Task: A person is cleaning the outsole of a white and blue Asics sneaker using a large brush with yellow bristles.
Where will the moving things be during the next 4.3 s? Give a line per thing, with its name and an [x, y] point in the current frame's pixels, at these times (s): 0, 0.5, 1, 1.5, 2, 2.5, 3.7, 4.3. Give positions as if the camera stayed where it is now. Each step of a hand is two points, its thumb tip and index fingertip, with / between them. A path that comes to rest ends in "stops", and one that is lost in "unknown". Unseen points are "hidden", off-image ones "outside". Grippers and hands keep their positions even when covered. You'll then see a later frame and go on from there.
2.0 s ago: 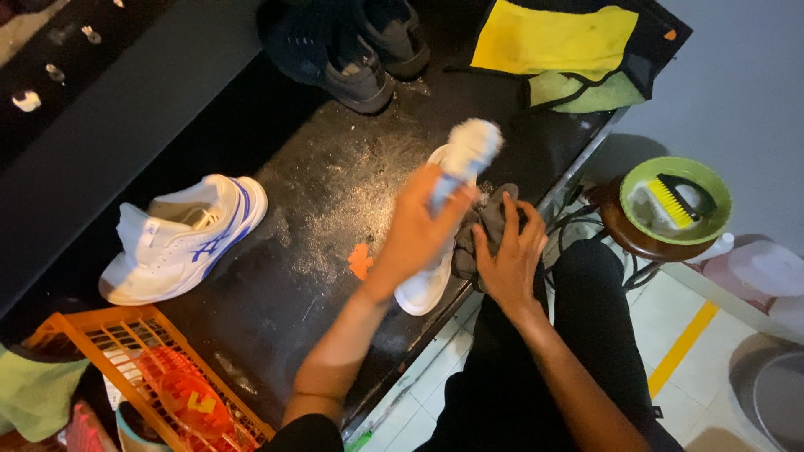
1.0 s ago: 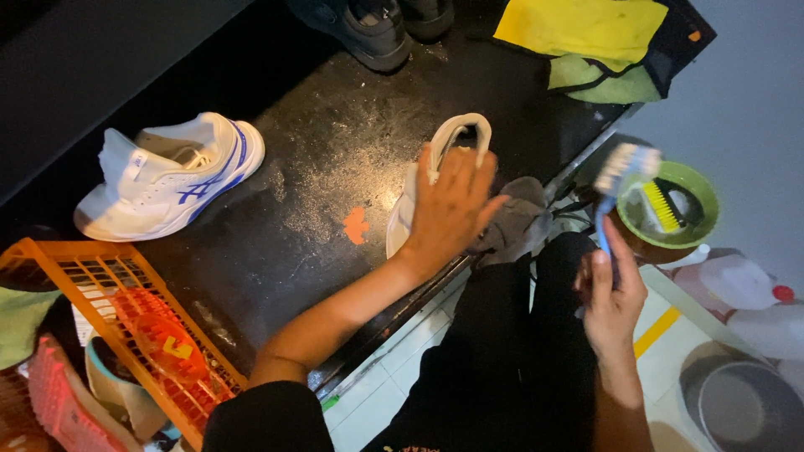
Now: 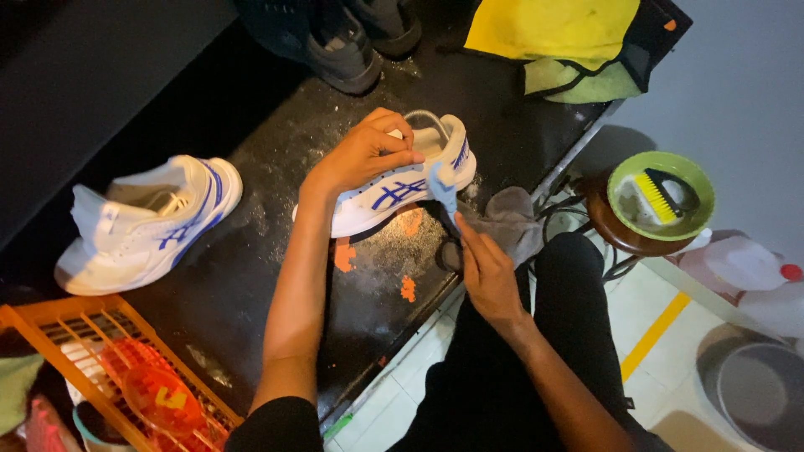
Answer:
light blue long-handled brush with white bristles: [454, 216] [486, 210] [489, 213] [498, 214] [491, 212] [484, 225] [478, 195] [461, 222]
white and blue Asics sneaker: [392, 186] [405, 173] [403, 170] [411, 171] [416, 179] [422, 196] [379, 208] [362, 215]
left hand: [419, 157]/[398, 169] [424, 147]/[410, 160] [426, 140]/[409, 155] [430, 156]/[421, 158] [434, 175]/[420, 170] [451, 215]/[428, 199] [431, 194]/[452, 177] [432, 196]/[441, 191]
right hand: [469, 247]/[458, 216] [497, 230]/[491, 201] [496, 227]/[495, 198] [504, 228]/[504, 200] [501, 228]/[497, 199] [493, 251]/[485, 219] [484, 229]/[480, 197] [472, 252]/[463, 219]

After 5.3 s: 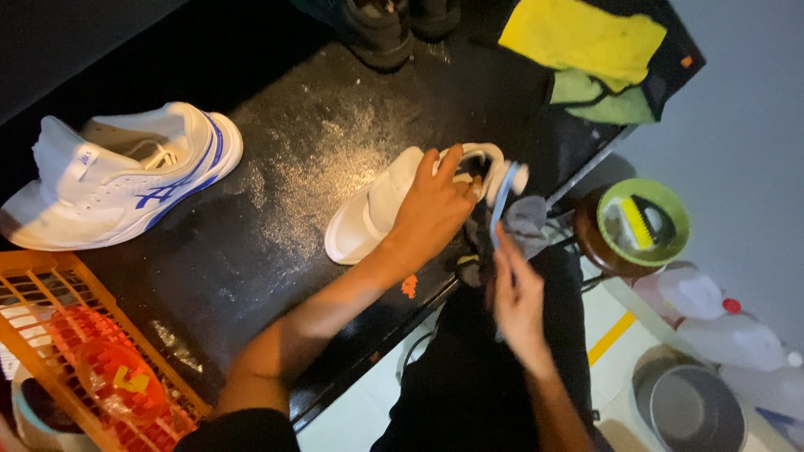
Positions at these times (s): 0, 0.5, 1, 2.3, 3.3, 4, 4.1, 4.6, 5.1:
light blue long-handled brush with white bristles: [496, 229] [498, 219] [510, 202] [491, 229] [545, 230] [522, 210] [519, 212] [528, 219] [535, 204]
white and blue Asics sneaker: [407, 203] [408, 201] [414, 201] [421, 198] [427, 208] [437, 207] stops
left hand: [463, 191]/[481, 182] [464, 191]/[481, 181] [468, 191]/[485, 181] [474, 185]/[487, 175] [475, 172]/[464, 134] [450, 227]/[432, 156] [451, 229]/[439, 161] stops
right hand: [500, 255]/[495, 226] [501, 240]/[497, 210] [514, 232]/[513, 199] [492, 254]/[492, 226] [551, 252]/[548, 221] [536, 259]/[521, 223] [542, 261]/[523, 227] [551, 258]/[527, 222] [556, 241]/[536, 210]

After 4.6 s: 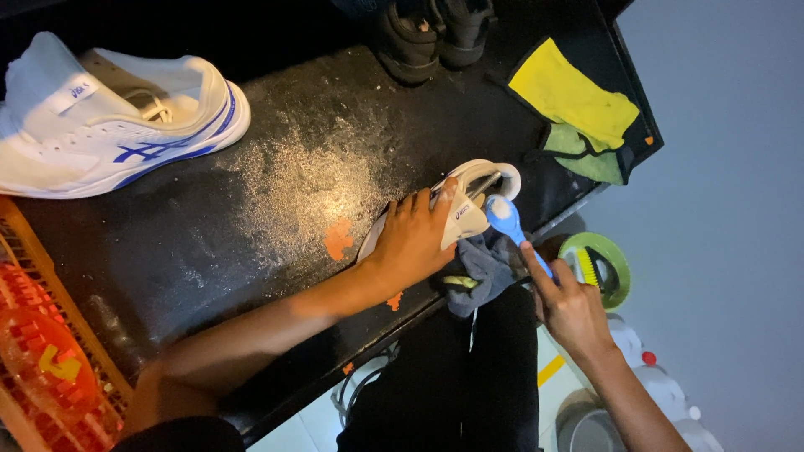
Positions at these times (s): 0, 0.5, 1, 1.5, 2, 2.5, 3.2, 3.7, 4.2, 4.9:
light blue long-handled brush with white bristles: [523, 246] [531, 234] [546, 248] [539, 250] [509, 248] [512, 245] [529, 263] [511, 266] [508, 266] [503, 265]
white and blue Asics sneaker: [445, 220] [443, 220] [443, 220] [475, 219] [512, 220] [510, 225] [468, 219] [463, 218] stops
left hand: [449, 244]/[451, 177] [449, 248]/[450, 178] [455, 245]/[452, 171] [479, 250]/[486, 179] [501, 288]/[482, 262] [511, 265]/[523, 220] [481, 248]/[487, 226] [475, 244]/[493, 227] [474, 240]/[487, 226] [480, 236]/[479, 230]
right hand: [537, 286]/[522, 249] [544, 271]/[533, 239] [550, 267]/[553, 238] [544, 272]/[543, 248] [506, 252]/[506, 231] [516, 252]/[506, 233] [526, 293]/[525, 258] [520, 314]/[517, 271] [514, 308]/[509, 269] [508, 305]/[505, 271]

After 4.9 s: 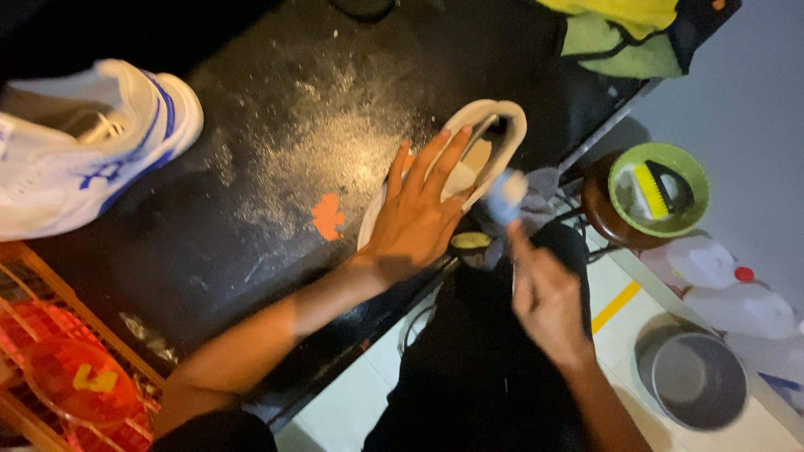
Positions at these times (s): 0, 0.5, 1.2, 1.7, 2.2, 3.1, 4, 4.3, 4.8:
light blue long-handled brush with white bristles: [510, 222] [510, 216] [510, 226] [494, 229] [498, 221] [578, 147] [554, 216] [526, 200] [510, 184]
white and blue Asics sneaker: [442, 181] [441, 179] [442, 179] [442, 179] [443, 176] [440, 178] [444, 174] [442, 160] [462, 156]
left hand: [466, 200]/[466, 192] [461, 201]/[468, 192] [461, 202]/[464, 195] [460, 197]/[461, 196] [462, 197]/[462, 190] [457, 207]/[478, 188] [463, 177]/[460, 163] [456, 167]/[459, 148] [468, 160]/[468, 145]
right hand: [523, 266]/[512, 230] [525, 266]/[510, 224] [526, 272]/[511, 235] [513, 277]/[498, 244] [517, 265]/[503, 226] [586, 204]/[585, 158] [559, 231]/[565, 193] [528, 238]/[529, 198] [521, 231]/[518, 188]

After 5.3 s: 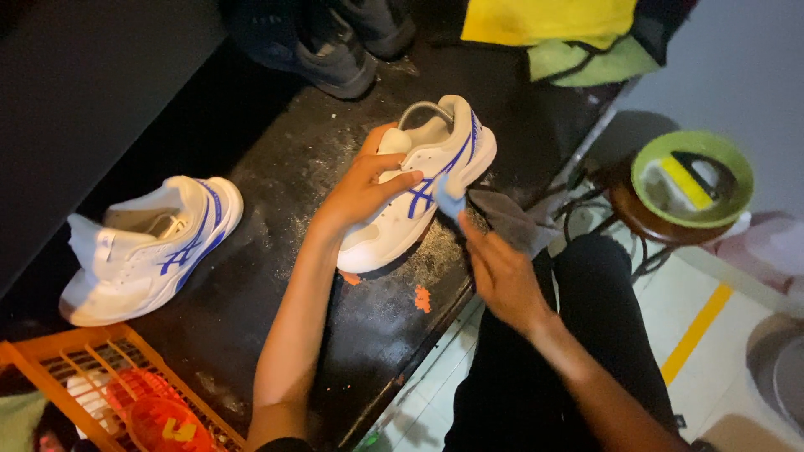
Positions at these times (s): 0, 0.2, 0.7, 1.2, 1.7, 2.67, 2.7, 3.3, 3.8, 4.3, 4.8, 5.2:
light blue long-handled brush with white bristles: [459, 216] [468, 220] [480, 234] [494, 190] [460, 250] [472, 212] [472, 212] [478, 181] [484, 186] [485, 178] [541, 212] [525, 250]
white and blue Asics sneaker: [417, 188] [413, 187] [417, 199] [412, 194] [410, 195] [404, 196] [403, 196] [399, 197] [406, 201] [407, 200] [392, 199] [404, 201]
left hand: [420, 180]/[419, 173] [420, 183]/[420, 170] [440, 206]/[430, 191] [426, 213]/[429, 165] [422, 215]/[428, 199] [417, 211]/[427, 198] [418, 209]/[427, 198] [419, 207]/[424, 203] [417, 221]/[442, 191] [419, 219]/[436, 200] [413, 213]/[416, 204] [428, 238]/[419, 213]
right hand: [474, 250]/[459, 218] [473, 242]/[465, 207] [484, 252]/[478, 216] [519, 229]/[496, 191] [488, 283]/[470, 268] [521, 257]/[497, 228] [516, 262]/[491, 233] [529, 228]/[523, 218] [561, 221]/[493, 183] [546, 224]/[494, 180] [548, 238]/[554, 191] [527, 268]/[532, 232]

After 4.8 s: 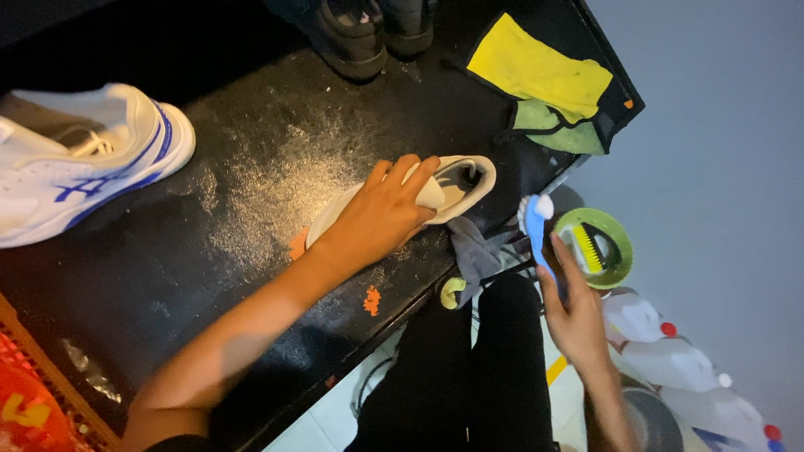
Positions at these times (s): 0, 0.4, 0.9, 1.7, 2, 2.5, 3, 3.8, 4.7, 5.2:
light blue long-handled brush with white bristles: [539, 254] [505, 283] [492, 281] [494, 281] [496, 281] [496, 281] [496, 281] [497, 278] [501, 270] [505, 269]
white and blue Asics sneaker: [404, 205] [434, 211] [457, 214] [441, 222] [444, 223] [459, 197] [457, 184] [468, 187] [499, 160] [488, 173]
left hand: [422, 224]/[428, 216] [452, 254]/[443, 227] [399, 252]/[419, 244] [382, 282]/[398, 218] [387, 267]/[411, 211] [411, 147]/[421, 150] [397, 128]/[401, 122] [520, 228]/[528, 188] [528, 106]/[495, 144] [473, 103]/[456, 158]
right hand: [541, 278]/[553, 237] [505, 300]/[512, 268] [488, 294]/[495, 263] [491, 293]/[504, 262] [490, 292]/[503, 262] [494, 293]/[504, 262] [494, 291]/[505, 260] [491, 289]/[505, 259] [499, 281]/[505, 253] [507, 280]/[514, 251]

